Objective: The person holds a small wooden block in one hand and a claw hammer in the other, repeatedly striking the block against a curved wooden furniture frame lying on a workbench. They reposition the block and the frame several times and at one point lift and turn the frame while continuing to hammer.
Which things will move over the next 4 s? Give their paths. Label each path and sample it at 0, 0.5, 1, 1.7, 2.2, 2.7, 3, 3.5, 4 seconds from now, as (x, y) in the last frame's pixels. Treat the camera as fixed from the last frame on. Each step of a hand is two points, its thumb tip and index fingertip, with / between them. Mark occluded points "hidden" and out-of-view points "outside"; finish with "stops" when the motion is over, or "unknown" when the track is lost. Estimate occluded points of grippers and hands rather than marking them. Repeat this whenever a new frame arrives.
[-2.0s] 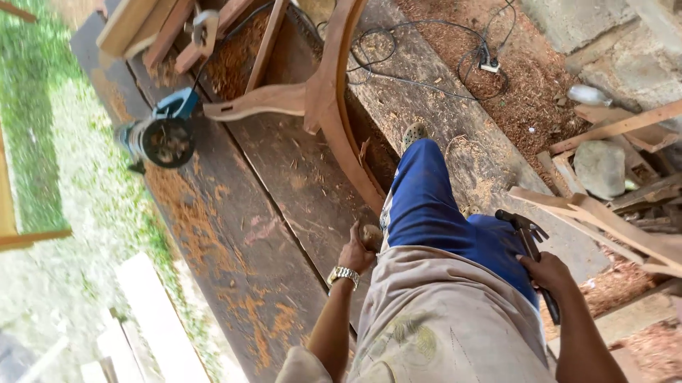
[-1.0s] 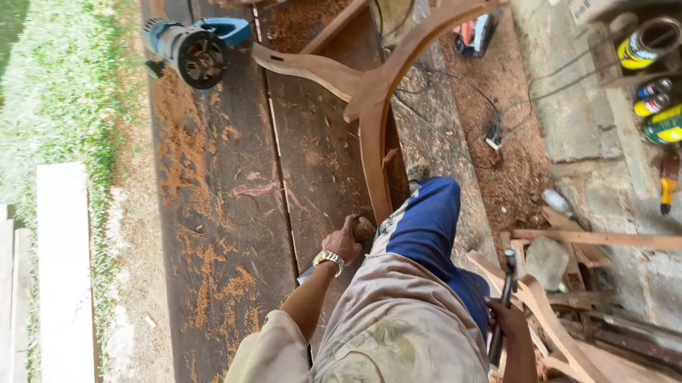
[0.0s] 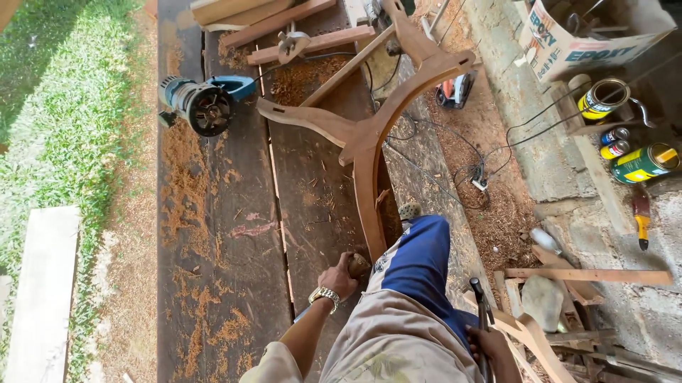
wide chisel with wooden handle: (351, 270) (354, 269) (347, 263) (354, 269) (354, 269) (356, 270) (355, 268) (319, 232) (307, 260)
claw hammer: (483, 317) (482, 317) (469, 308) (474, 320) (468, 313) (470, 315) stops
left hand: (354, 279)/(350, 253) (356, 280)/(355, 252) (357, 274)/(352, 249) (361, 282)/(357, 255) (360, 282)/(356, 257) (360, 282)/(356, 257) (358, 283)/(354, 255) (326, 247)/(310, 219) (432, 319)/(434, 276)

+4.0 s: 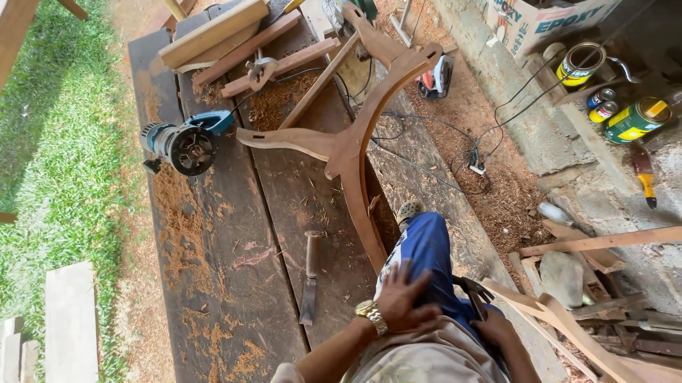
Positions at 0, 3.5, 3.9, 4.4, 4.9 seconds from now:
claw hammer: (478, 305) (489, 284) (477, 293) (472, 297) (474, 306)
left hand: (435, 312)/(431, 269) (369, 229)/(349, 208) (365, 231)/(345, 210) (364, 233)/(344, 211) (350, 236)/(340, 215)

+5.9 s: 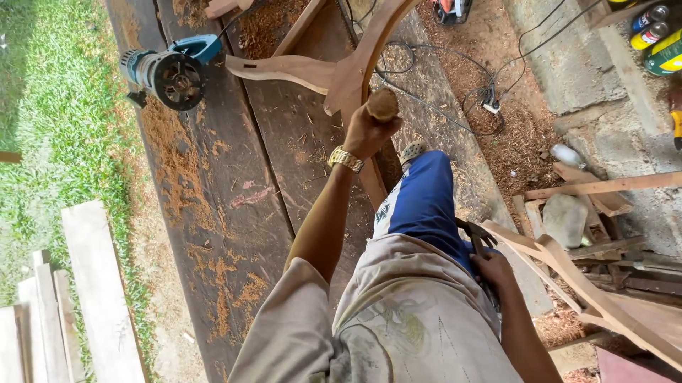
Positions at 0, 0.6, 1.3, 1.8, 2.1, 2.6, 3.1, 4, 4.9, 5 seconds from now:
wide chisel with wooden handle: (380, 107) (388, 114) (385, 112) (385, 109) (385, 108) (392, 118) (391, 123) (387, 111) (394, 121) (394, 118)
left hand: (400, 119)/(394, 106) (411, 126)/(401, 118) (408, 123)/(399, 118) (408, 120)/(401, 114) (408, 119)/(402, 114) (413, 130)/(406, 118) (413, 134)/(404, 124) (410, 123)/(401, 115) (414, 135)/(408, 122) (414, 132)/(407, 120)

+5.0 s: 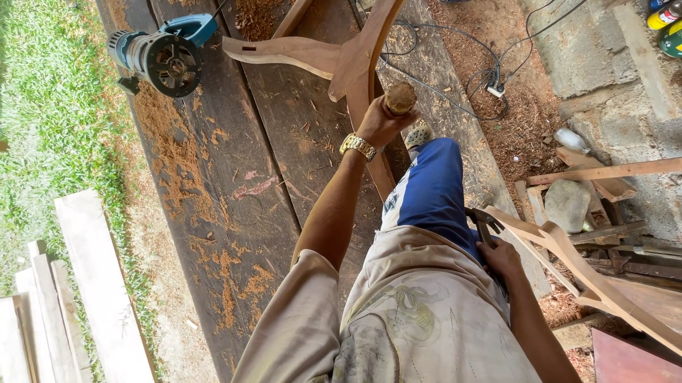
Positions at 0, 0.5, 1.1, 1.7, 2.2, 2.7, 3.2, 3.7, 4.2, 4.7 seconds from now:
wide chisel with wooden handle: (399, 101) (401, 114) (398, 114) (395, 117) (395, 128) hidden hidden hidden hidden (387, 126)
claw hammer: (487, 237) (488, 235) (504, 192) (469, 126) (431, 128) (426, 136) (420, 138) (420, 146) (425, 147) (429, 153)
left hand: (419, 117)/(413, 104) (420, 126)/(412, 112) (418, 127)/(410, 110) (419, 128)/(412, 107) (414, 133)/(409, 115) (409, 135)/(406, 116) (410, 140)/(405, 121) (407, 150)/(406, 125) (402, 149)/(401, 120) (399, 130)/(400, 122)
right hand: (477, 242)/(483, 246) (478, 240)/(485, 245) (490, 200)/(502, 195) (456, 160)/(481, 123) (436, 166)/(450, 123) (437, 169)/(442, 129) (433, 174)/(438, 130) (436, 173)/(446, 134) (439, 177)/(447, 137) (438, 183)/(445, 144)

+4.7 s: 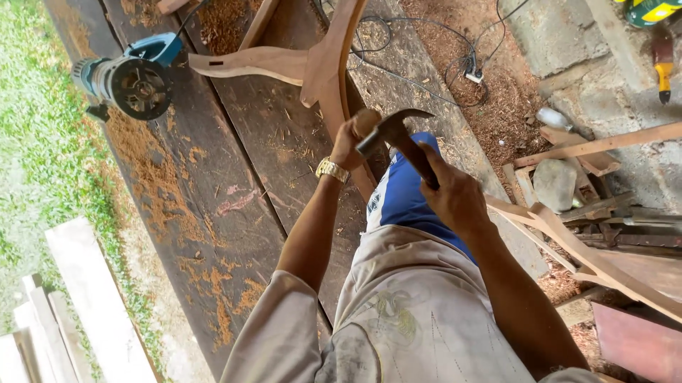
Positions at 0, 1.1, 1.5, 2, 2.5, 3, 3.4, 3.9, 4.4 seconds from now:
wide chisel with wooden handle: (365, 122) (372, 98) (373, 98) (374, 97) (378, 106) (382, 119) (377, 119) hidden hidden
claw hammer: (409, 148) (463, 156) (462, 156) (459, 157) (457, 155) (449, 148) (434, 135) (415, 138) (414, 140)
left hand: (378, 126)/(379, 117) (395, 107)/(388, 100) (395, 108)/(387, 100) (396, 107)/(389, 98) (399, 117)/(393, 104) (401, 133)/(395, 118) (400, 140)/(394, 122) (399, 142)/(393, 121) (394, 144)/(387, 126)
right hand: (422, 177)/(425, 137) (455, 183)/(474, 148) (454, 184)/(473, 149) (456, 186)/(471, 151) (453, 183)/(467, 147) (449, 176)/(461, 139) (441, 165)/(444, 126) (419, 167)/(425, 124) (424, 167)/(428, 123)

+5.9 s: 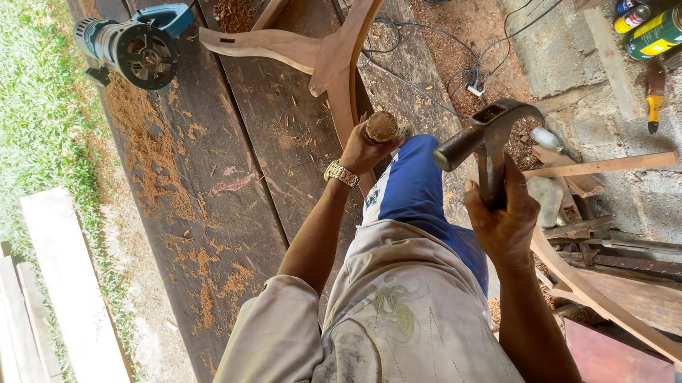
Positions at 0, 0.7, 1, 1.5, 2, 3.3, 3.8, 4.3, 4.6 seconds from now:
wide chisel with wooden handle: (379, 128) (372, 126) (376, 143) hidden hidden hidden (363, 120) (375, 121) (357, 134)
claw hammer: (491, 157) (481, 152) (470, 153) (412, 159) (412, 157) (417, 167) (431, 173) (485, 205) (469, 229)
left hand: (404, 143)/(396, 135) (395, 140)/(388, 131) (398, 154)/(389, 142) (401, 160)/(397, 141) (401, 163)/(397, 142) (393, 165)/(392, 145) (381, 121)/(381, 124) (402, 132)/(392, 125) (382, 139)/(370, 129)
right hand: (472, 184)/(500, 149) (464, 178)/(491, 144) (457, 178)/(483, 142) (423, 187)/(429, 149) (426, 187)/(432, 147) (424, 198)/(435, 152) (433, 204)/(447, 167) (472, 224)/(490, 210) (466, 249)/(480, 242)

